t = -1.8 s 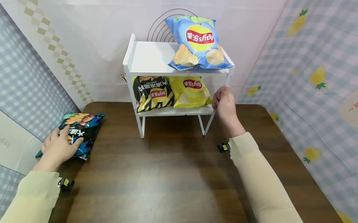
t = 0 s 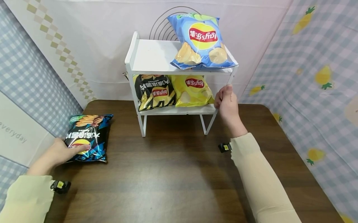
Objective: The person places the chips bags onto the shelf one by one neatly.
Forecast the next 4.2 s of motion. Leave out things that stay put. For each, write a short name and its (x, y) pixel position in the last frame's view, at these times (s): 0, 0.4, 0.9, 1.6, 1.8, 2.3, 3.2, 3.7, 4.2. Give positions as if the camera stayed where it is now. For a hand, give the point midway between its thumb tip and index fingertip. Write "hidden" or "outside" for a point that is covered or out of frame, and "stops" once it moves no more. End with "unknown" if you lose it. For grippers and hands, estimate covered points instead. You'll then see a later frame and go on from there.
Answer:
black and blue chips bag: (87, 138) (88, 139) (91, 138) (88, 124) (86, 115) (74, 82) (113, 28) (140, 42) hidden
left hand: (80, 145) (86, 143) (88, 139) (79, 126) (78, 119) (70, 96) (103, 39) (118, 45) unknown

